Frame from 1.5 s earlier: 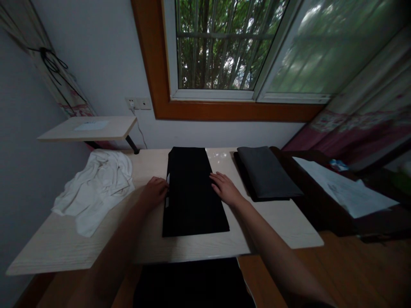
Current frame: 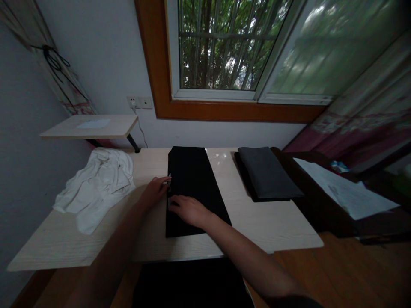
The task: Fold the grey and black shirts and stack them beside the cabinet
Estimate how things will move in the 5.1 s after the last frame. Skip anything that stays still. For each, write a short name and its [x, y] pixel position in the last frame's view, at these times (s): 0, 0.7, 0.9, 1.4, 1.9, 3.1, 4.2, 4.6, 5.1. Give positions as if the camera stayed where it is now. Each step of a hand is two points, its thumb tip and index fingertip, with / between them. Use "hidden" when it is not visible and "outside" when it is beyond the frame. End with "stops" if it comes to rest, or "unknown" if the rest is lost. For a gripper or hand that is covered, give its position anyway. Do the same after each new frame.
left hand: [167, 185]/[171, 178] [171, 176]/[169, 166] [166, 176]/[165, 167] [167, 182]/[168, 173] [167, 175]/[166, 167] [172, 188]/[178, 181] [161, 219]/[165, 221] [164, 216]/[160, 227] [167, 199]/[172, 199]
right hand: [174, 212]/[171, 211] [169, 208]/[165, 207] [166, 210]/[163, 211] [174, 239]/[172, 227] [175, 220]/[173, 219] [196, 196]/[193, 186] [202, 209]/[198, 193] [211, 203]/[206, 198] [213, 201]/[210, 202]

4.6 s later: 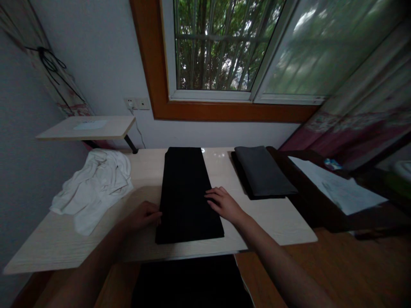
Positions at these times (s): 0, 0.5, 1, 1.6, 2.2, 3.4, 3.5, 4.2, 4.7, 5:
black shirt: [186, 193] [187, 194] [187, 199] [186, 200] [185, 200] [183, 204] [183, 203] [182, 200] stops
left hand: [162, 214]/[158, 226] [165, 199]/[170, 198] [162, 201]/[166, 201] [165, 202]/[167, 204] [165, 200]/[171, 195] [164, 197]/[166, 185] [164, 197]/[166, 185] [166, 192]/[168, 187] [173, 179]/[173, 168] [169, 181]/[167, 170]
right hand: [209, 202]/[204, 197] [210, 199]/[208, 201] [213, 199]/[207, 197] [210, 200]/[211, 202] [209, 204]/[205, 198] [174, 188]/[177, 175] [177, 185]/[181, 173] [195, 186]/[196, 175] [195, 189]/[197, 177] [195, 190]/[198, 178]

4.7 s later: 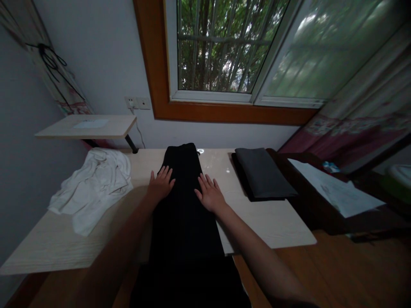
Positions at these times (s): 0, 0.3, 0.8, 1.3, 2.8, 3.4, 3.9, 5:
left hand: [174, 180]/[174, 169] [170, 182]/[168, 171] [170, 182]/[168, 171] [170, 181]/[168, 170] [162, 175]/[162, 168] [155, 188]/[162, 180] [152, 199]/[164, 190] [153, 195]/[162, 191]
right hand: [196, 190]/[198, 178] [196, 192]/[199, 180] [177, 182]/[180, 170] [200, 175]/[201, 166] [208, 183]/[205, 175] [209, 189]/[204, 180] [209, 193]/[203, 187] [209, 192]/[203, 185]

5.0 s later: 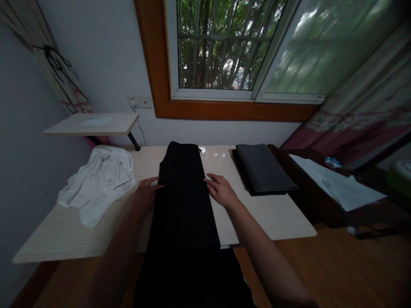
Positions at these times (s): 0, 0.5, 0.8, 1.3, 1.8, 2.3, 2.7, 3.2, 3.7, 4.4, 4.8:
left hand: [155, 189]/[164, 186] [160, 190]/[165, 186] [164, 191]/[165, 181] [157, 187]/[162, 180] [157, 188]/[161, 176] [156, 192]/[166, 186] [155, 192]/[166, 188] [154, 198]/[171, 194] [157, 195]/[164, 194] [162, 205]/[167, 184] [161, 203]/[172, 203]
right hand: [209, 186]/[204, 180] [209, 185]/[205, 184] [209, 186]/[205, 180] [210, 186]/[205, 180] [210, 186]/[205, 180] [210, 188]/[204, 183] [208, 195]/[204, 188] [209, 195]/[204, 194] [211, 183]/[210, 186] [209, 194]/[203, 178] [211, 199]/[204, 200]

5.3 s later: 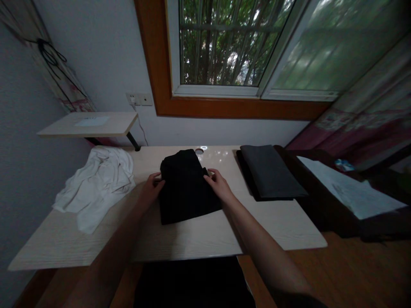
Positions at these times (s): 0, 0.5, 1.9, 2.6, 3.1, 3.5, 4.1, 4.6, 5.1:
black shirt: [186, 187] [187, 201] [187, 199] [187, 205] [187, 202] [185, 210] [185, 204] [187, 201] [188, 201]
left hand: [164, 180]/[160, 174] [166, 198]/[166, 178] [165, 177]/[158, 165] [164, 177]/[162, 168] [167, 177]/[159, 164] [167, 179]/[164, 167] [167, 175]/[160, 164] [164, 173]/[153, 160] [166, 179]/[167, 168]
right hand: [206, 176]/[207, 171] [210, 201]/[204, 177] [203, 175]/[202, 164] [208, 175]/[205, 174] [204, 177]/[201, 168] [205, 177]/[202, 176] [206, 174]/[204, 166] [209, 172]/[207, 163] [209, 173]/[208, 163]

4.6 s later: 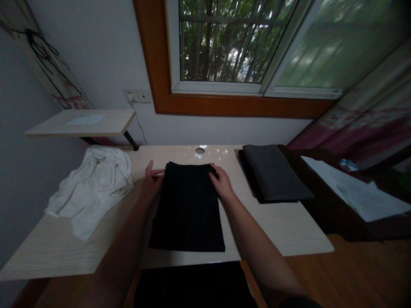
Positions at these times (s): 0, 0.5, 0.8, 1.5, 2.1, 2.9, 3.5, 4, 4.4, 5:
left hand: [163, 175]/[152, 161] [165, 181]/[166, 169] [163, 179]/[165, 170] [169, 183]/[175, 176] [175, 183]/[177, 176] [170, 176]/[167, 166] [176, 176]/[173, 165] [169, 178]/[168, 167] [186, 194]/[184, 181] [169, 195]/[167, 182]
right hand: [210, 174]/[209, 163] [210, 174]/[209, 164] [212, 172]/[213, 163] [198, 181]/[193, 172] [200, 181]/[197, 172] [203, 179]/[202, 170] [181, 178]/[184, 166] [194, 177]/[197, 165] [194, 177]/[197, 166] [179, 199]/[180, 185]

